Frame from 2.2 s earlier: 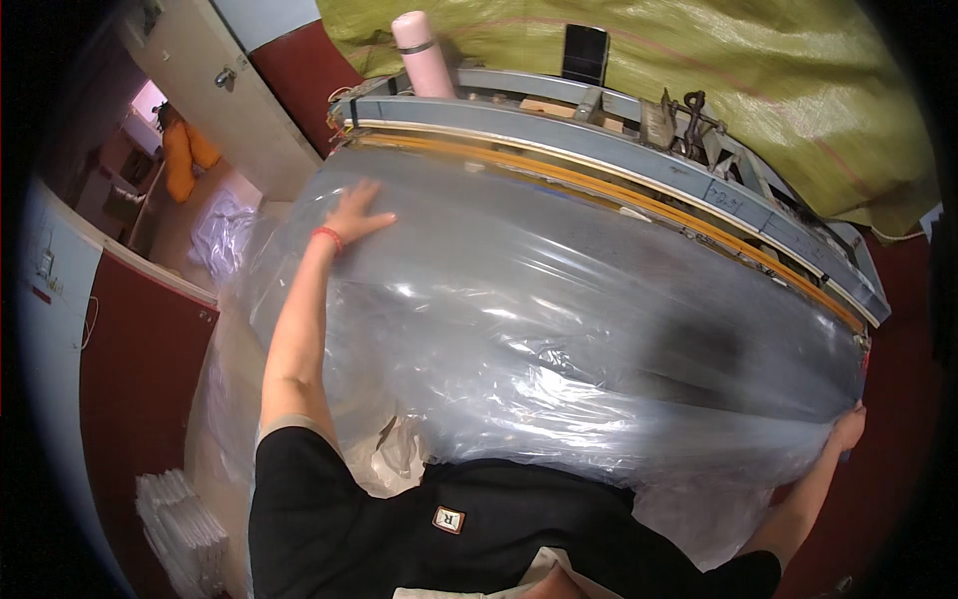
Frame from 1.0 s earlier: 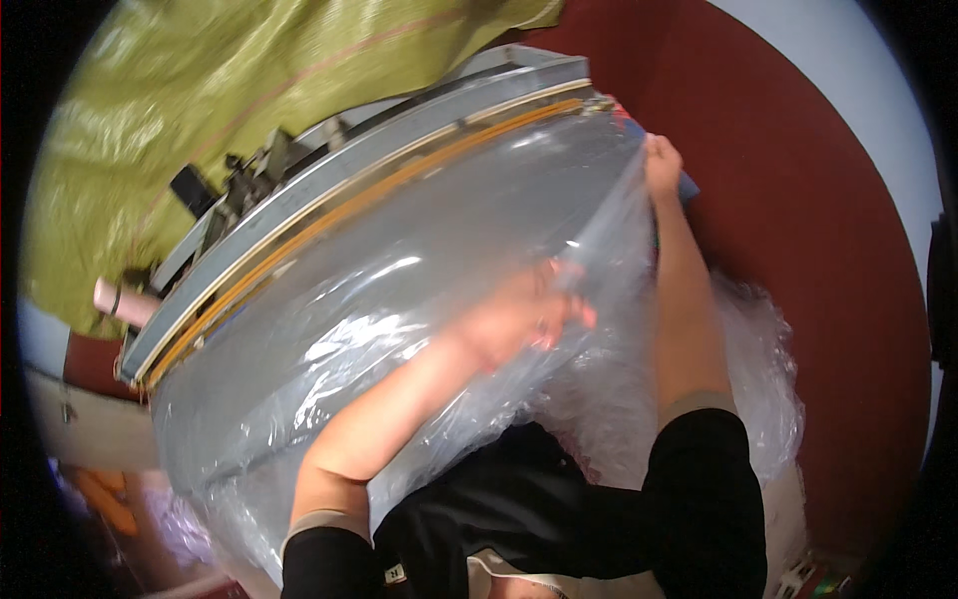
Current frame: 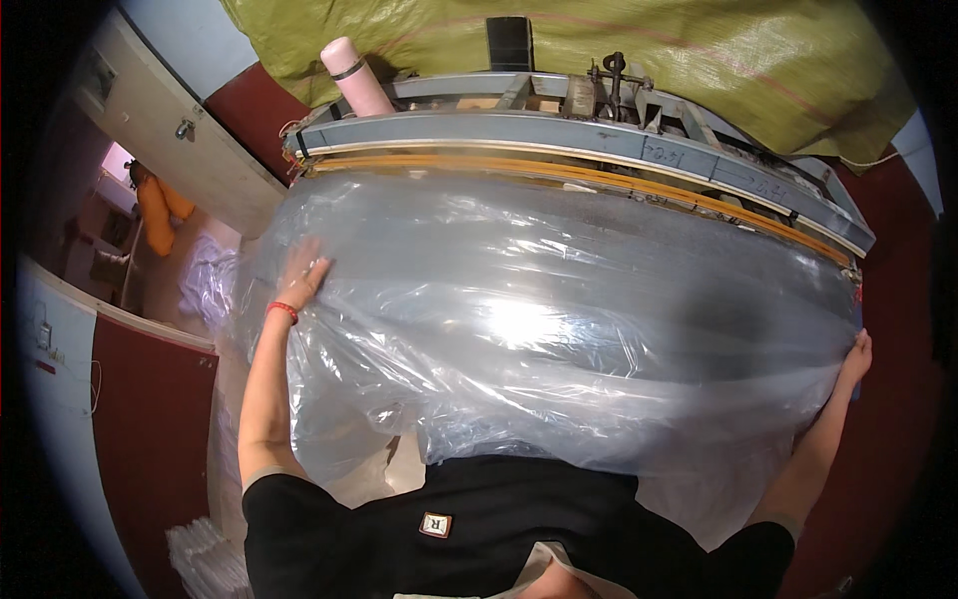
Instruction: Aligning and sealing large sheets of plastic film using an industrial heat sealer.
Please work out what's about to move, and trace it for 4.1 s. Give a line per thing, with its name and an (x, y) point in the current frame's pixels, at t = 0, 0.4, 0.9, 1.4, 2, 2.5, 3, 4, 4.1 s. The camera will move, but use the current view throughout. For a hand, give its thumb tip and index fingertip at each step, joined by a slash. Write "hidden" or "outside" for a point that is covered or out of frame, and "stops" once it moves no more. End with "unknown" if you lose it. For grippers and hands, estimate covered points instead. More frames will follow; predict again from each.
large clear plastic film sheet: (539, 329) (541, 330) (551, 333) (584, 306) (583, 307) (495, 309) (523, 337) (530, 355) (530, 355)
left hand: (331, 266)/(323, 238) (380, 222)/(374, 218) (443, 203)/(438, 196) (367, 160)/(371, 166) (362, 161)/(364, 161) (300, 207)/(296, 208) (381, 252)/(360, 224) (389, 242)/(385, 229) (390, 240)/(385, 232)
right hand: (863, 331)/(860, 331) (866, 330)/(861, 333) (895, 363)/(890, 358) (833, 252)/(830, 257) (842, 260)/(842, 261) (622, 218)/(631, 211) (810, 320)/(814, 328) (836, 344)/(838, 352) (836, 344)/(838, 353)

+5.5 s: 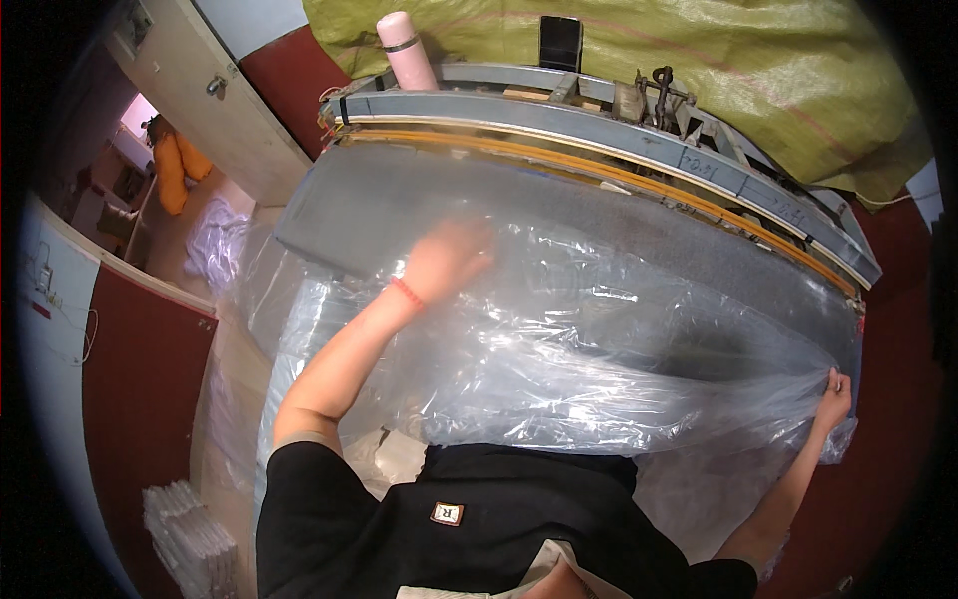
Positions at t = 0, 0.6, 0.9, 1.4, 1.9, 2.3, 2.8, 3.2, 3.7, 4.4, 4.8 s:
large clear plastic film sheet: (561, 344) (556, 334) (557, 330) (582, 310) (605, 300) (596, 304) (570, 329) (533, 360) (514, 340) (513, 304) (514, 291)
left hand: (488, 263)/(488, 231) (445, 232)/(439, 203) (458, 203)/(453, 183) (427, 159)/(423, 162) (406, 134)/(405, 140) (385, 145)/(386, 146) (429, 208)/(427, 203) (535, 285)/(549, 271) (471, 287)/(481, 278) (343, 188)/(313, 173) (343, 179)/(326, 166)
right hand: (836, 369)/(837, 378) (835, 370)/(835, 379) (836, 370)/(836, 380) (845, 344)/(842, 348) (832, 272)/(832, 281) (838, 276)/(836, 278) (798, 443)/(796, 454) (723, 320)/(729, 310) (666, 196)/(657, 189) (851, 355)/(850, 364) (853, 354)/(855, 363)

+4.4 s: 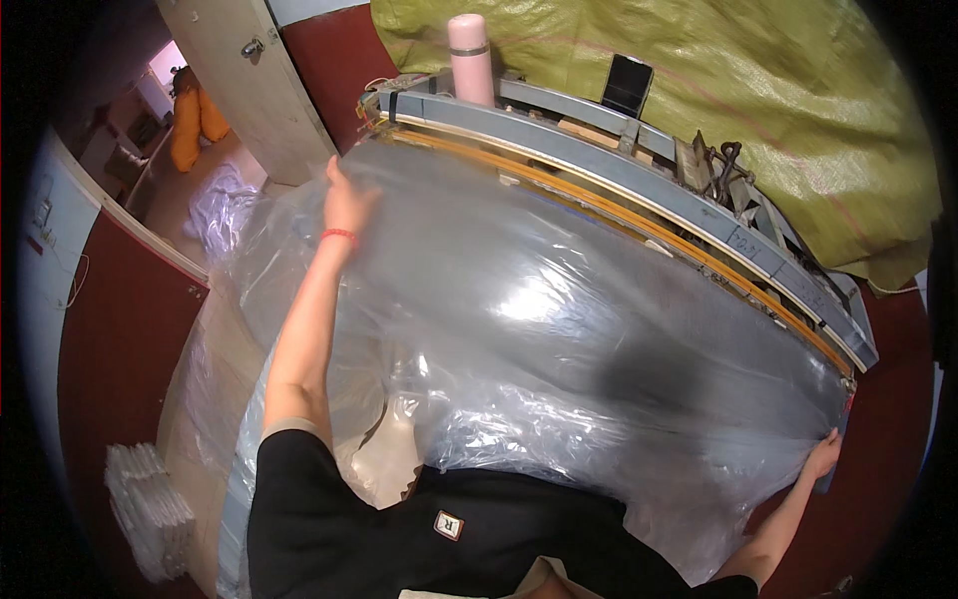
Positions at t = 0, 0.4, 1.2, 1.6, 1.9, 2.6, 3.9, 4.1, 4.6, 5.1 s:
large clear plastic film sheet: (539, 344) (539, 330) (486, 340) (467, 347) (469, 345) (423, 345) (296, 354) (361, 338) (561, 384) (653, 427)
left hand: (376, 189)/(347, 166) (374, 178)/(358, 159) (309, 314)/(310, 315) (302, 317)/(302, 303) (300, 323)/(301, 320) (191, 391)/(188, 388) (84, 307)/(84, 295) (143, 399)/(120, 384) (361, 334)/(370, 301) (704, 354)/(701, 344)
right hand: (836, 428)/(833, 435) (838, 427)/(838, 435) (849, 383)/(855, 384) (833, 347)/(840, 344) (834, 350)/(839, 348) (802, 298)/(804, 295) (575, 165)/(560, 127) (705, 193)/(696, 160) (733, 409)/(726, 391) (691, 507)/(705, 485)

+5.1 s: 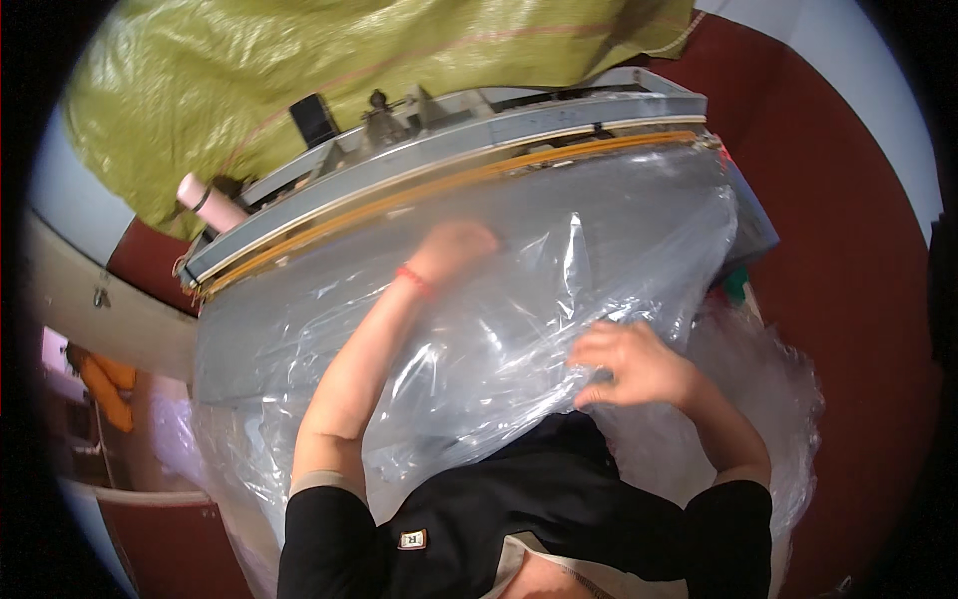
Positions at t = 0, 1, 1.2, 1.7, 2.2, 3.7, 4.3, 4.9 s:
large clear plastic film sheet: (486, 344) (563, 315) (572, 316) (455, 345) (403, 346) (448, 308) (414, 317) (388, 352)
left hand: (493, 253)/(488, 247) (408, 330)/(407, 330) (385, 361)/(390, 352) (196, 374)/(195, 375) (224, 386)/(209, 379) (237, 269)/(241, 276) (231, 286)/(230, 286) (251, 347)/(235, 335)
right hand: (588, 380)/(581, 353) (711, 203)/(714, 203) (723, 197)/(733, 200) (732, 198)/(737, 196) (742, 192)/(750, 196) (670, 136)/(672, 139) (649, 110)/(664, 108) (561, 195)/(569, 196)

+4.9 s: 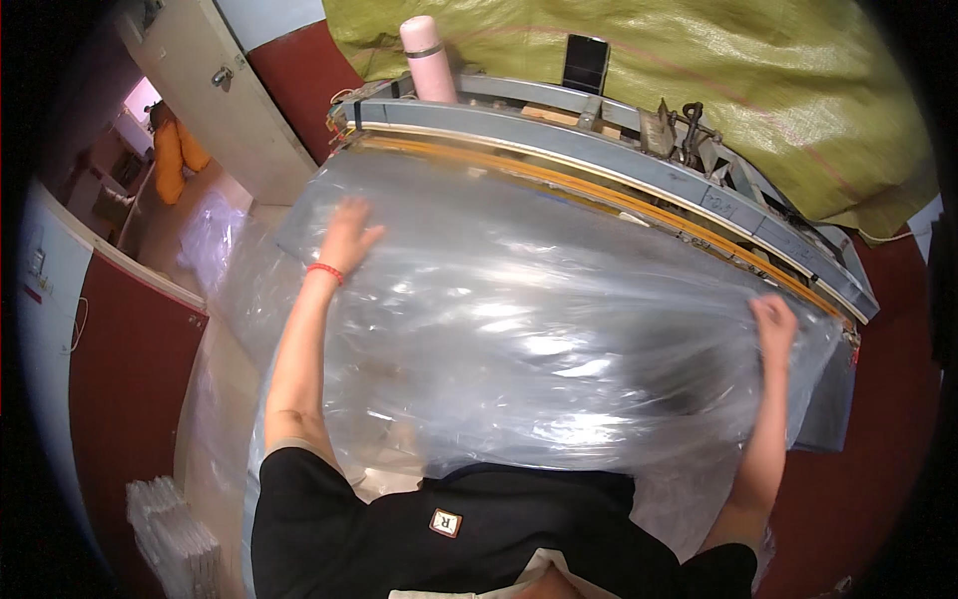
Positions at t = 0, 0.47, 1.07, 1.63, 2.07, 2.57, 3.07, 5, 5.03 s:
large clear plastic film sheet: (539, 337) (559, 363) (565, 355) (601, 332) (600, 342) (596, 363) (639, 394) (598, 406) (594, 413)
left hand: (379, 228)/(367, 204) (447, 278)/(428, 224) (426, 192)/(419, 185) (412, 143)/(412, 150) (392, 143)/(393, 145) (322, 232)/(318, 222) (467, 391)/(464, 399) (408, 435)/(426, 422) (394, 431)/(410, 416)
right hand: (755, 306)/(758, 311) (818, 398)/(818, 407) (828, 395)/(825, 400) (823, 303)/(823, 306) (832, 304)/(832, 309) (855, 416)/(868, 423) (863, 358)/(856, 353) (845, 493)/(844, 490) (839, 518)/(837, 517)

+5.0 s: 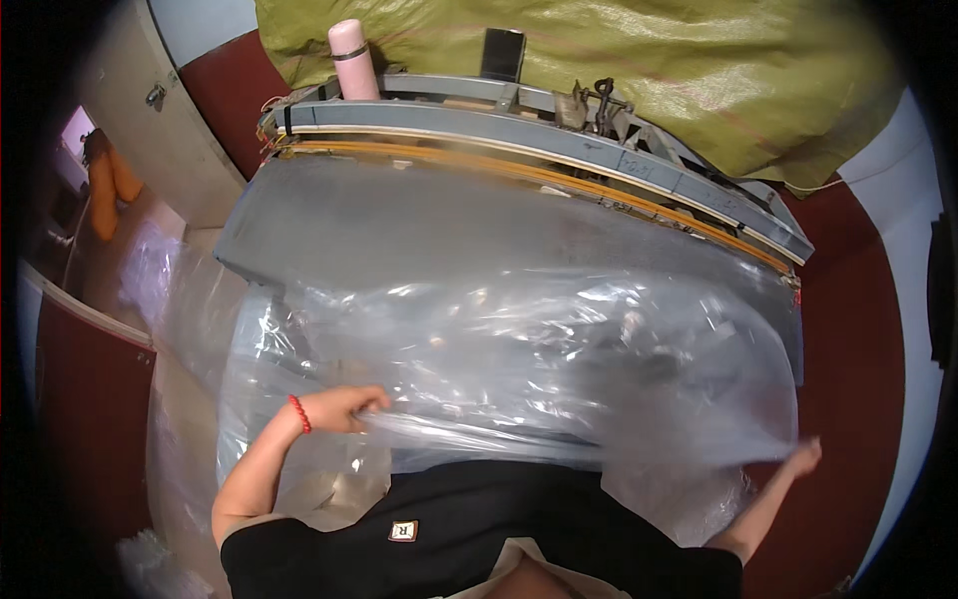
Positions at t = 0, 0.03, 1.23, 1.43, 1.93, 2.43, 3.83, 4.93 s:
large clear plastic film sheet: (546, 374) (544, 382) (531, 326) (604, 344) (631, 360) (620, 364) (495, 322) (521, 322)
left hand: (367, 428)/(382, 413) (352, 428)/(365, 411) (279, 205)/(271, 178) (389, 168)/(387, 157) (690, 471)/(714, 444) (668, 451)/(672, 427) (241, 163)/(250, 136) (383, 186)/(379, 174)
right hand: (817, 424)/(816, 422) (818, 448)/(816, 448) (797, 339)/(799, 337) (794, 331)/(793, 338) (796, 331)/(789, 338) (796, 330)/(790, 336) (803, 338)/(799, 342) (832, 367)/(828, 366)

